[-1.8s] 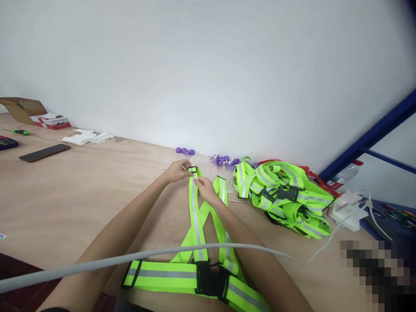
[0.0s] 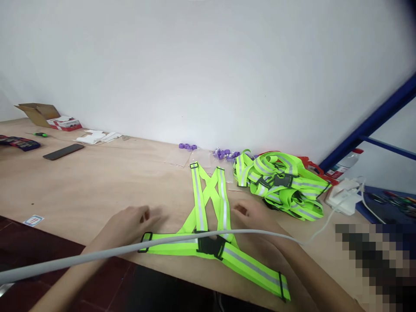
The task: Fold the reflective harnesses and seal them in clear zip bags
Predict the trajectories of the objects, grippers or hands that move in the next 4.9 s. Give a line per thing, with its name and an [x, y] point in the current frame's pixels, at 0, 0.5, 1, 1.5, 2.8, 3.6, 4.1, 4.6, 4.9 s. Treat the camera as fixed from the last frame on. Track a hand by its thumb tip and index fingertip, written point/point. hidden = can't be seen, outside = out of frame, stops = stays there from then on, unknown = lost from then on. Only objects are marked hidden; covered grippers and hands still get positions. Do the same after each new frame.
neon green reflective harness: [209, 222] [210, 223] [211, 220] [212, 220] [211, 215] stops
left hand: [158, 215]/[146, 227] [161, 232]/[146, 238] [205, 234]/[199, 244] [205, 256]/[207, 253] [197, 250]/[206, 251] [194, 246]/[209, 236] [198, 258]/[211, 246] [209, 256]/[215, 253] [210, 259]/[220, 246]
right hand: [235, 208]/[238, 216] [237, 249]/[233, 251] [236, 253]/[232, 254] [249, 259]/[241, 253] [218, 261]/[207, 245] [231, 260]/[217, 249] [225, 259]/[217, 241] [220, 255]/[212, 242] [224, 253]/[217, 239]

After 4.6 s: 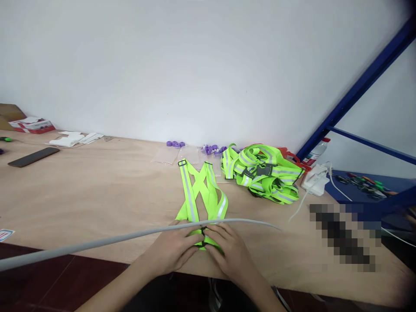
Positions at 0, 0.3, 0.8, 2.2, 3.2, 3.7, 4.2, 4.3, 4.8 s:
left hand: [198, 246]/[204, 242] [199, 248]/[208, 235] [203, 197]/[209, 192] [204, 205]/[206, 186] [185, 162]/[183, 158] [190, 159]/[188, 156] [190, 161]/[190, 161] [188, 176]/[189, 176] [186, 210]/[192, 212]

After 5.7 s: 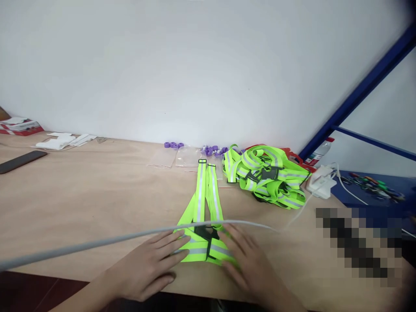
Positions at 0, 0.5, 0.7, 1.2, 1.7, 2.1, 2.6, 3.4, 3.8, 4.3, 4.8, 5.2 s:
neon green reflective harness: [206, 218] [206, 228] [205, 224] [205, 222] [205, 221] [205, 215] [207, 204] [207, 220] stops
left hand: [169, 273]/[192, 252] [176, 292]/[198, 271] [178, 270]/[201, 262] [168, 277]/[198, 252] [183, 259]/[192, 258] [191, 224]/[193, 225] [198, 209]/[200, 200] [194, 262]/[208, 250] [197, 260]/[206, 247] [205, 270]/[206, 253] [200, 269]/[208, 255] [205, 258]/[206, 255]
right hand: [223, 252]/[215, 228] [225, 293]/[212, 262] [227, 265]/[214, 254] [243, 283]/[214, 252] [228, 259]/[218, 254] [226, 238]/[219, 241] [222, 211]/[224, 216] [231, 259]/[215, 243] [214, 266]/[212, 250] [212, 257]/[206, 243] [220, 261]/[210, 251] [220, 258]/[210, 253]

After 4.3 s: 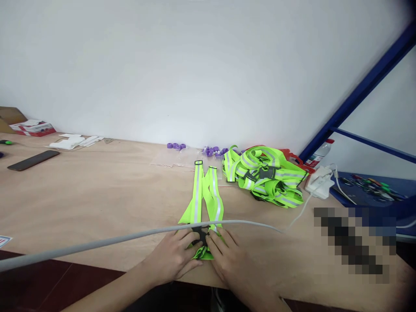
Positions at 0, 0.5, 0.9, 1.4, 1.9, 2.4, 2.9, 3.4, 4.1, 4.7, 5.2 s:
neon green reflective harness: [205, 215] [204, 216] [205, 214] [206, 210] [205, 214] [205, 213] [207, 202] [202, 209] [205, 208] [204, 213] [202, 214]
left hand: [203, 262]/[204, 247] [198, 261]/[206, 249] [203, 251]/[204, 248] [208, 214]/[209, 216] [202, 269]/[213, 234] [198, 240]/[210, 232] [201, 231]/[212, 222] [210, 214]/[211, 213] [197, 215]/[203, 206] [200, 221]/[198, 218] [201, 221]/[203, 211]
right hand: [209, 251]/[204, 238] [217, 255]/[208, 246] [217, 251]/[208, 247] [213, 215]/[209, 218] [214, 219]/[211, 222] [213, 260]/[208, 229] [216, 232]/[211, 229] [208, 216]/[208, 214] [212, 213]/[209, 213] [212, 221]/[207, 222] [202, 247]/[203, 230]

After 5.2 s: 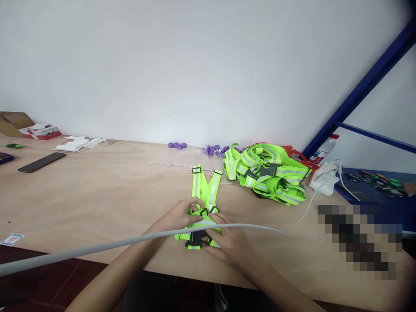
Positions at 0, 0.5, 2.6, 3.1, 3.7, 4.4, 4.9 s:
right hand: [204, 244]/[204, 228] [203, 241]/[203, 226] [214, 206]/[218, 210] [213, 215]/[219, 215] [209, 238]/[205, 226] [208, 243]/[202, 221] [206, 291]/[206, 232]

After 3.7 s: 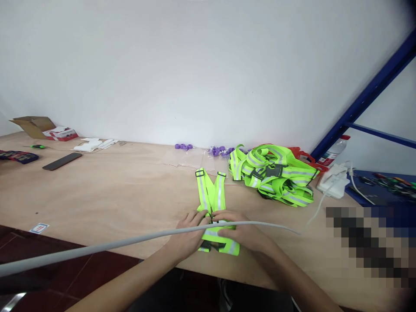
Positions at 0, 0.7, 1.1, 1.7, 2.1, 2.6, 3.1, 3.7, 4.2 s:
neon green reflective harness: [213, 217] [211, 217] [211, 218] [212, 231] [211, 234] [213, 230] [213, 220] [212, 216] [211, 213]
left hand: [203, 229]/[210, 219] [213, 259]/[218, 226] [215, 259]/[216, 232] [215, 282]/[216, 246] [205, 271]/[216, 252] [216, 276]/[215, 256] [221, 236]/[223, 227] [216, 219]/[218, 209] [211, 211]/[212, 214]
right hand: [214, 234]/[210, 222] [214, 239]/[208, 219] [212, 286]/[211, 229] [212, 272]/[213, 243] [214, 278]/[212, 249] [218, 264]/[211, 251] [216, 234]/[213, 229] [218, 218]/[220, 210] [208, 241]/[209, 215]

